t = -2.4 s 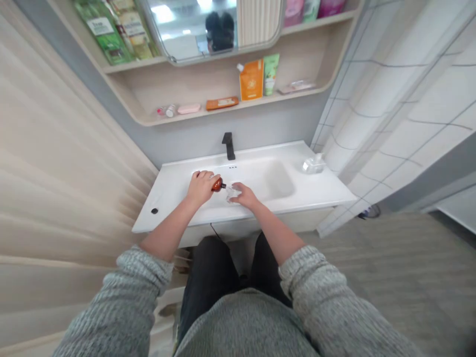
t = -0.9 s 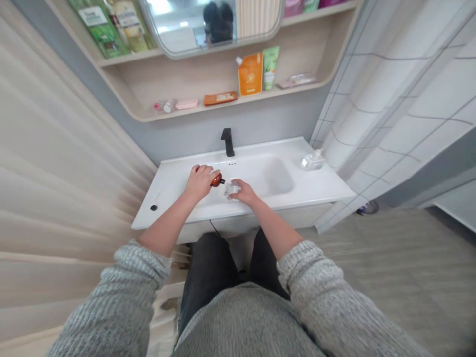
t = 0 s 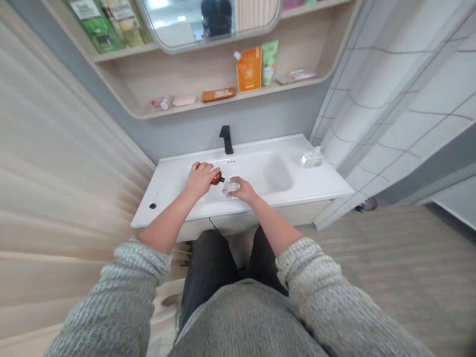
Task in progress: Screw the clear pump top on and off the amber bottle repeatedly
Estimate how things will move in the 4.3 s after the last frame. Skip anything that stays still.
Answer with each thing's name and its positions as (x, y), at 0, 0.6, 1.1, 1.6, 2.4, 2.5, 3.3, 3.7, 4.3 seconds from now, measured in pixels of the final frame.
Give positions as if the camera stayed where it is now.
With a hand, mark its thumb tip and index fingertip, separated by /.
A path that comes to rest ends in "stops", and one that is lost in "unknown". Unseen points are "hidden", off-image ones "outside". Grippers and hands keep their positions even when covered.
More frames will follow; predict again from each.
amber bottle: (212, 176) (213, 175) (214, 175) (214, 173) (215, 172) (215, 173) (194, 188) stops
clear square bottle: (231, 187) (230, 187) (230, 187) (231, 187) (231, 187) (231, 187) (242, 180) (251, 175) (317, 175)
left hand: (212, 178)/(221, 171) (213, 177)/(223, 171) (215, 176)/(224, 172) (217, 176)/(226, 172) (219, 176)/(229, 173) (218, 177)/(228, 172) (203, 189)/(192, 182) stops

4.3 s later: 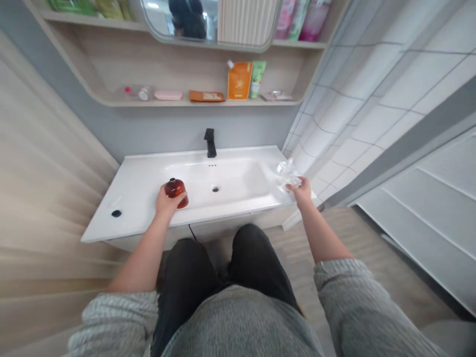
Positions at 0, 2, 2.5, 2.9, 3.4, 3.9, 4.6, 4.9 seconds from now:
amber bottle: (176, 191) (131, 184) stops
clear square bottle: (291, 182) (288, 182) (288, 182) (286, 181) (283, 180) (233, 226) (235, 247) (232, 253)
white pump top with tube: (117, 200) hidden (111, 218) (160, 217) (168, 225) (209, 197) (231, 247) (230, 255)
left hand: (185, 193)/(173, 185) (120, 203)/(111, 204) (117, 218)/(110, 220) (165, 216)/(162, 213) (173, 222)/(168, 216) (212, 199)/(209, 192) (230, 247)/(238, 242) (224, 253)/(235, 251)
right hand: (287, 183)/(297, 179) (235, 197)/(237, 195) (248, 193)/(247, 190) unknown

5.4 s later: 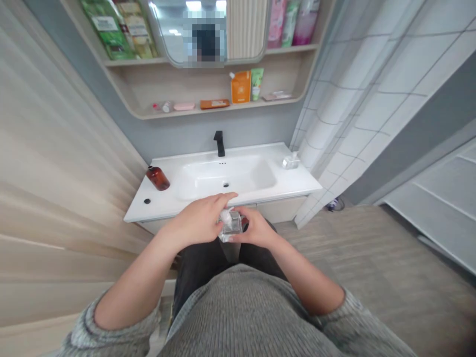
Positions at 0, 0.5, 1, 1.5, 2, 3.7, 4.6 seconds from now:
amber bottle: (158, 178) (158, 178) (158, 178) (158, 178) (158, 178) hidden (226, 181)
clear square bottle: (231, 226) (233, 225) (231, 230) (238, 245) (267, 187) (297, 171) (297, 171)
white pump top with tube: (225, 216) (228, 217) (228, 224) (233, 235) (269, 181) (302, 167) (302, 167)
left hand: (224, 220)/(235, 204) (228, 221)/(231, 218) (224, 225)/(236, 227) (236, 240)/(235, 243) (208, 194)/(204, 196) unknown
right hand: (227, 240)/(227, 214) (227, 240)/(228, 215) (228, 242)/(227, 216) (244, 258)/(229, 233) (262, 193)/(270, 183) (242, 190)/(241, 190) (221, 191)/(224, 179)

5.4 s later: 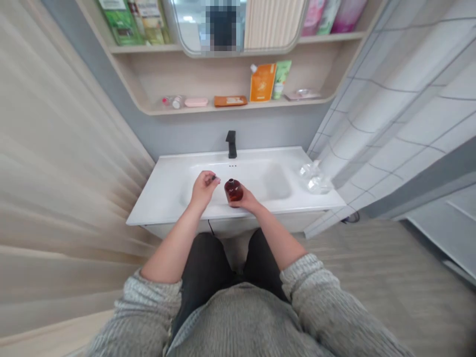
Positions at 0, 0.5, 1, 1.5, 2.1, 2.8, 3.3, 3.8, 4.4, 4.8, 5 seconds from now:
amber bottle: (234, 191) (236, 193) (235, 193) (234, 194) (236, 195) (236, 190) (321, 191) (319, 189) (317, 186) stops
small black cap: (213, 178) (232, 181) (230, 183) (232, 183) (231, 182) (236, 178) (325, 180) (325, 178) stops
left hand: (220, 179)/(216, 176) (234, 182)/(230, 179) (234, 182)/(234, 182) (229, 180)/(229, 173) (235, 185)/(231, 175) (210, 199)/(208, 195) (211, 201)/(209, 204) stops

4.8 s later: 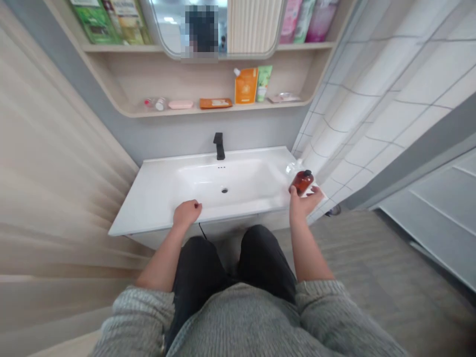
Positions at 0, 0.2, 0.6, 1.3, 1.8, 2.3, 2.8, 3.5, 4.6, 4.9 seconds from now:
amber bottle: (301, 182) (300, 182) (294, 180) (240, 184) (227, 192) (226, 197) (227, 193) (227, 194) (225, 192) (233, 185)
small black cap: (308, 173) (306, 173) (300, 171) (238, 176) (223, 186) (221, 186) (220, 185) (219, 186) (155, 191) (158, 189)
left hand: (199, 205)/(198, 209) (199, 205)/(198, 209) (198, 205)/(198, 209) (205, 199)/(206, 193) (221, 191)/(222, 187) (222, 185)/(218, 186) (221, 187)/(219, 183) (221, 187)/(219, 184) (158, 192)/(155, 189) (162, 190)/(157, 185)
right hand: (292, 187)/(302, 184) (291, 186)/(315, 182) (277, 185)/(290, 179) (236, 194)/(239, 178) (224, 203)/(222, 186) (223, 205)/(218, 190) (222, 204)/(221, 185) (223, 206)/(220, 187) (223, 204)/(224, 190) (229, 194)/(235, 182)

